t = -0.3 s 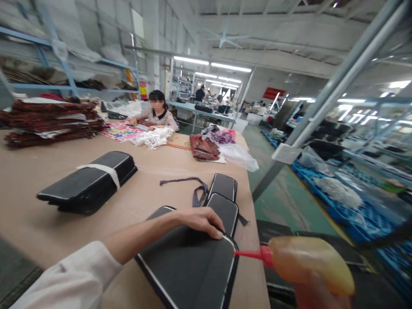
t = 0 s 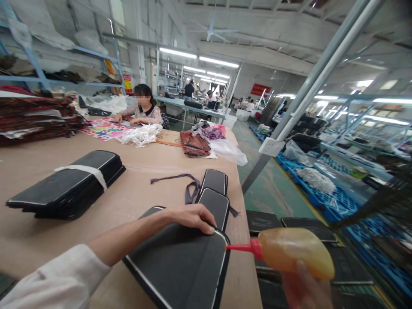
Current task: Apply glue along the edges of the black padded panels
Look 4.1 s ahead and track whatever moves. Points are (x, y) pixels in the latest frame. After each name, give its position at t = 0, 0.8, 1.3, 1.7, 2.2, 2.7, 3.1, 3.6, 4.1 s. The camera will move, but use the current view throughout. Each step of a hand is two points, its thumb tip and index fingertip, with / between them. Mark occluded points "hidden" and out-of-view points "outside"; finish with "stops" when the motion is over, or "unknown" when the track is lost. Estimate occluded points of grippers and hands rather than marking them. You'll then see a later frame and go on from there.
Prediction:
yellow glue bottle with red nozzle: (291, 251) hidden hidden (261, 239) (262, 248) (271, 264) (275, 272) (281, 282) (289, 284)
black padded panel with white trim: (180, 264) (164, 242) (160, 247) (159, 244) (157, 245) (164, 240) (167, 240) stops
left hand: (216, 237)/(217, 238) (202, 236)/(206, 232) (193, 219)/(196, 222) (192, 217)/(196, 220) (193, 218)/(196, 221) (198, 217)/(200, 221) (200, 218)/(202, 221) (200, 213)/(202, 216) (200, 202)/(200, 205)

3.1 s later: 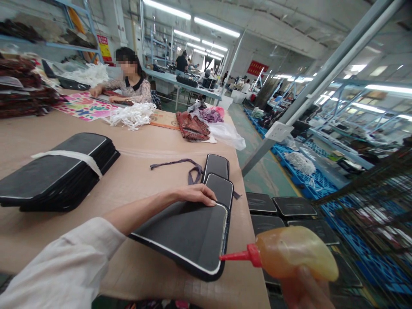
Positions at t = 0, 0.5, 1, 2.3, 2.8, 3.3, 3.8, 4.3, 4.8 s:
yellow glue bottle with red nozzle: (293, 253) (300, 263) (310, 265) (292, 232) (286, 233) (283, 235) (278, 238) (273, 240) (268, 244)
black padded panel with white trim: (183, 232) (181, 227) (182, 229) (177, 242) (171, 243) (173, 243) (176, 241) (181, 238) (185, 234)
left hand: (217, 208)/(217, 210) (216, 202)/(215, 204) (213, 191)/(211, 193) (206, 187)/(199, 189) (205, 188)/(198, 190) (205, 189)/(198, 190) (207, 186)/(199, 187) (207, 183)/(200, 185) (205, 179)/(200, 182)
right hand: (303, 264)/(306, 247) (303, 272)/(304, 258) (303, 268)/(319, 268) (297, 232)/(301, 226) (290, 232)/(295, 229) (288, 236)/(292, 227) (280, 243)/(287, 231) (276, 244)/(283, 230) (271, 250)/(281, 234)

